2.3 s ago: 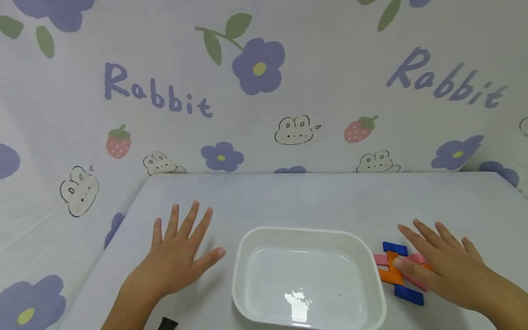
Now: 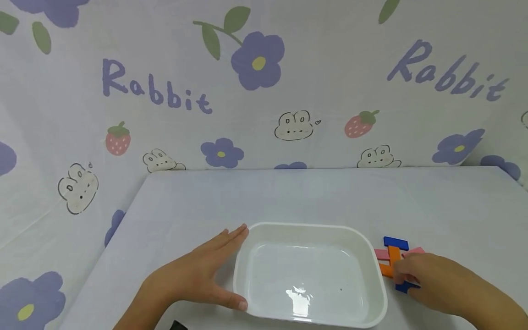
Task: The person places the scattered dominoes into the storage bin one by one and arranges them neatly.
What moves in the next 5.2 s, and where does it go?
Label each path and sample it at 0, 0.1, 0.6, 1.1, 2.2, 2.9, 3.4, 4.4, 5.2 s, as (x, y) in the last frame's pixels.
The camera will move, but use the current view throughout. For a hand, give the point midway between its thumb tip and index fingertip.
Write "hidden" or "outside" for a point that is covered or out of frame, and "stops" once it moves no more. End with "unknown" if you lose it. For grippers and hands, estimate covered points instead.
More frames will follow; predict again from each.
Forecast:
blue domino: (407, 288) (407, 288) (406, 289) (406, 293) hidden (410, 281) (409, 267) (360, 246) (335, 248)

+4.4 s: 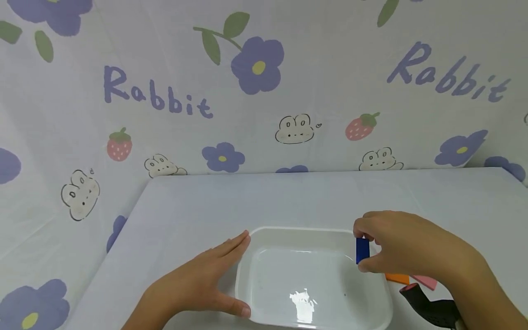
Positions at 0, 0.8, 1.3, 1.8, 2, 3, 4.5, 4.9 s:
blue domino: (363, 250) (337, 252) (325, 253) (315, 257) (310, 258) (283, 266) (271, 267) (267, 266)
right hand: (354, 251) (333, 252) (323, 251) (317, 256) (313, 255) (286, 257) (276, 259) (272, 259)

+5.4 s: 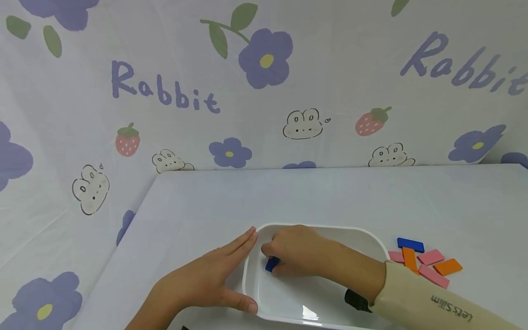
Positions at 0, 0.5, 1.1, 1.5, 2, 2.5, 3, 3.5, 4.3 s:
right hand: (276, 258) (275, 256) (270, 256) (269, 256) (271, 253) (303, 222) (357, 209) (380, 219) (398, 234)

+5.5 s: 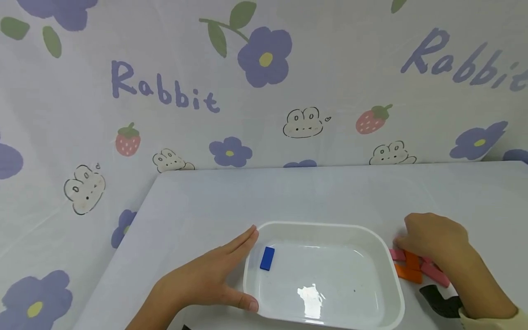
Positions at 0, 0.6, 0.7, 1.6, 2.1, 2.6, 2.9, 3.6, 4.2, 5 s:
blue domino: hidden (406, 226) (406, 224) (402, 216) (399, 216) (392, 223) (386, 224) (349, 218) (313, 232) (290, 262)
right hand: (398, 236) (396, 227) (396, 226) (387, 220) (384, 219) (379, 226) (374, 225) (341, 222) (311, 231) (290, 257)

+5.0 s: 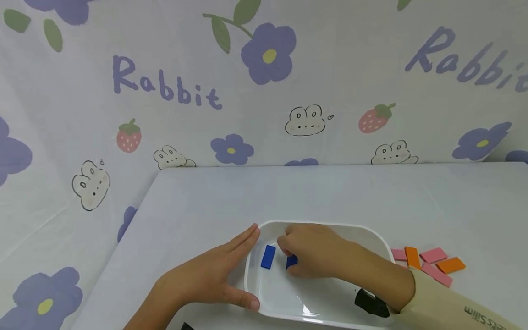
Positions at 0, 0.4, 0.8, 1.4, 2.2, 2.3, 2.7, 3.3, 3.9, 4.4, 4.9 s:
blue domino: (292, 260) (289, 261) (283, 260) (280, 259) stops
right hand: (292, 255) (289, 256) (282, 256) (278, 253) (273, 249) (273, 249) (273, 250) (271, 249) (277, 240) (322, 223) (378, 227)

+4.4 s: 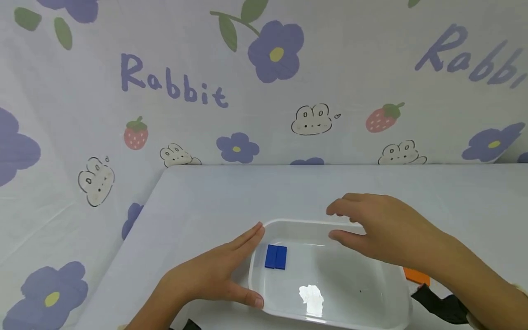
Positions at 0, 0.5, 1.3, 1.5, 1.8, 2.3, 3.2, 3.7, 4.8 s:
orange domino: (421, 260) (421, 260) (421, 260) (421, 260) (422, 262) (421, 262) (421, 260) (422, 256) (420, 245)
right hand: (328, 223) (385, 228) (413, 246) (415, 250) (412, 259) (410, 259) (409, 256) (408, 252) (409, 246)

